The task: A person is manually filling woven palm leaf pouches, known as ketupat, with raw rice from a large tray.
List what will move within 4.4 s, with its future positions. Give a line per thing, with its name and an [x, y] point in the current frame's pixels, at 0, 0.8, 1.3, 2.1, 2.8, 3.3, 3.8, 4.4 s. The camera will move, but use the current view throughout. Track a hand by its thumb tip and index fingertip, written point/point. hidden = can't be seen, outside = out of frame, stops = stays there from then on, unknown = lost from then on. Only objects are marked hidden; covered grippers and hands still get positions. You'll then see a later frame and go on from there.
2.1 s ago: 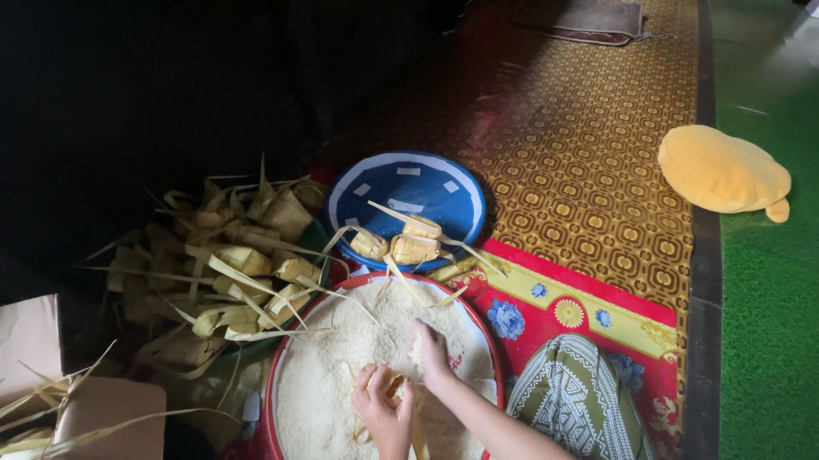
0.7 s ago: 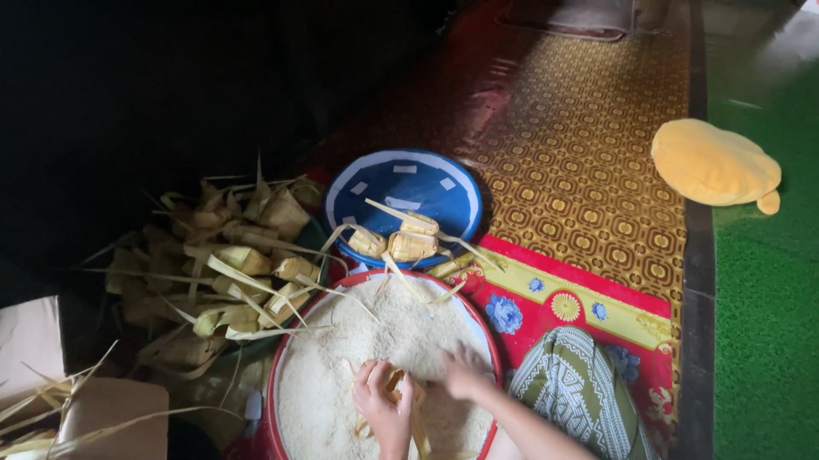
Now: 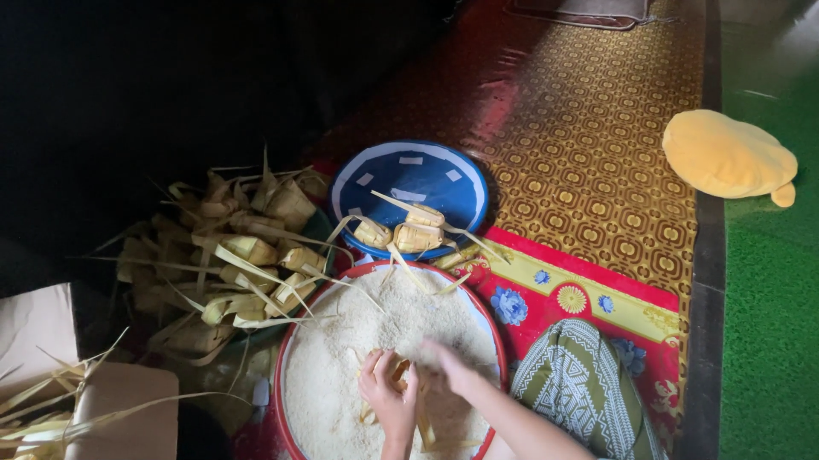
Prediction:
right hand: [426, 337]/[428, 347] [428, 330]/[427, 325] [438, 309]/[430, 318] [433, 344]/[424, 332] [411, 304]/[417, 319] [419, 358]/[425, 337] [426, 315]/[424, 328] [425, 338]/[424, 333]

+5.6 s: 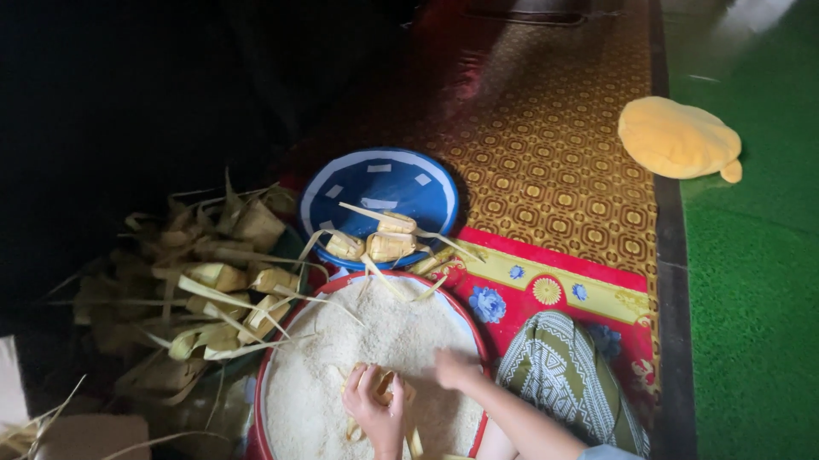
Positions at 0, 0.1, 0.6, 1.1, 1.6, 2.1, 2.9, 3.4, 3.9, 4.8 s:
right hand: [433, 368]/[439, 361] [443, 380]/[434, 374] [404, 325]/[404, 341] [402, 331]/[405, 325] [413, 363]/[411, 362] [389, 318]/[395, 337] [411, 333]/[409, 341] [403, 344]/[402, 336] [420, 330]/[412, 340] [409, 346]/[403, 354]

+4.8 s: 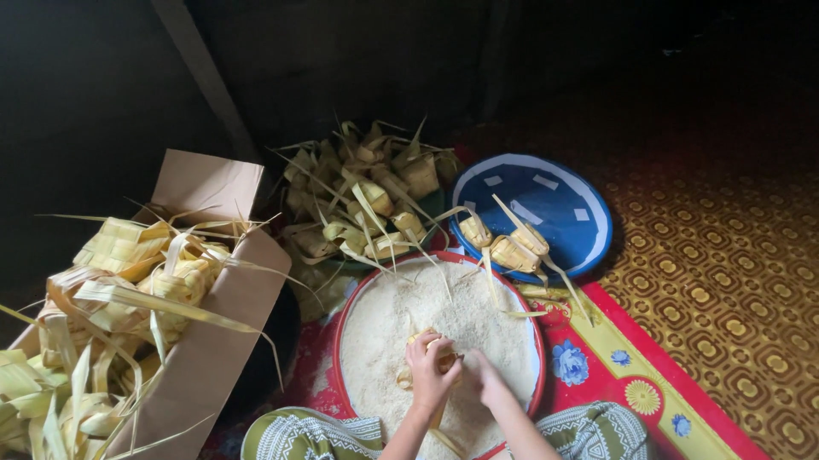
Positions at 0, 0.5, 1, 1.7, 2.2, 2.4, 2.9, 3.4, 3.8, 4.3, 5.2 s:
right hand: [472, 347]/[463, 350] [472, 302]/[474, 319] [481, 374]/[476, 381] [476, 303]/[475, 321] [458, 367]/[455, 369] [470, 359]/[456, 361] [462, 303]/[460, 319] [469, 352]/[472, 353] [471, 359]/[463, 361] [464, 318]/[464, 324] [491, 315]/[487, 338]

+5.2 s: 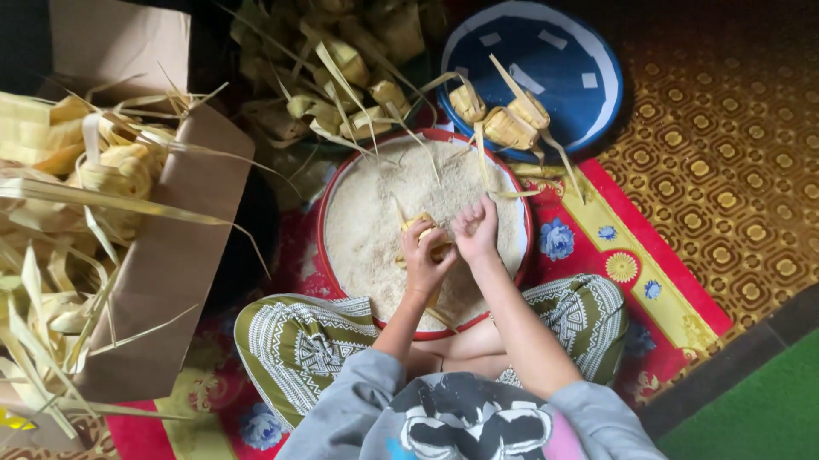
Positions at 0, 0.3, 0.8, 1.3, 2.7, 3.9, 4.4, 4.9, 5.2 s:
woven palm leaf ketupat pouch: [424, 235] [423, 237] [421, 238] [420, 238] [413, 233] [405, 235] stops
left hand: [455, 247]/[443, 231] [452, 248]/[439, 233] [457, 250]/[436, 235] [451, 250]/[435, 234] [437, 243]/[418, 226] [436, 243]/[413, 227] [427, 236]/[415, 227] [429, 239]/[416, 231] [428, 242]/[417, 230]
right hand: [483, 192]/[478, 216] [470, 191]/[467, 218] [450, 234]/[459, 244] [467, 193]/[463, 219] [458, 206]/[453, 204] [452, 191]/[447, 208] [455, 230]/[460, 234] [456, 183]/[450, 200] [449, 181]/[441, 197]

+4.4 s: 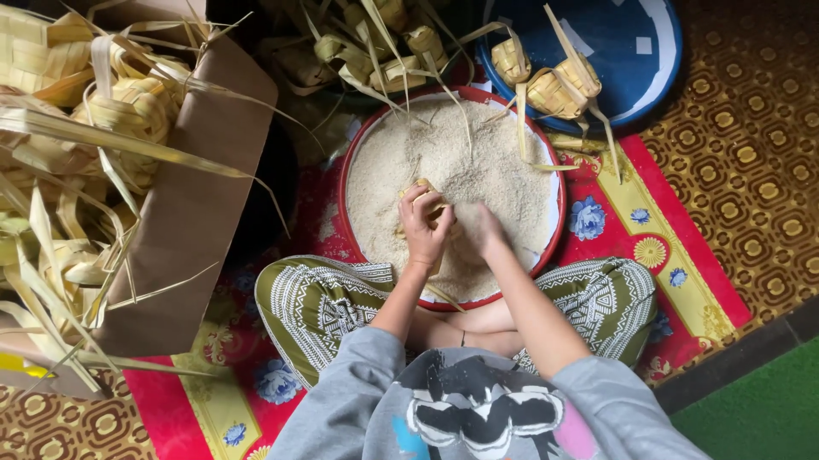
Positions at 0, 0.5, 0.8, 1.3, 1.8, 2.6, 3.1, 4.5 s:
left hand: [451, 206]/[439, 197] [452, 210]/[439, 200] [450, 213]/[440, 199] [451, 216]/[443, 203] [449, 212]/[442, 199] [455, 217]/[443, 200] [459, 224]/[446, 209] [460, 223]/[447, 206]
right hand: [475, 200]/[478, 205] [487, 151]/[480, 170] [479, 149]/[469, 166] [472, 204]/[471, 202] [485, 190]/[477, 196] [472, 202]/[482, 208] [488, 192]/[477, 203] [486, 168]/[480, 188]

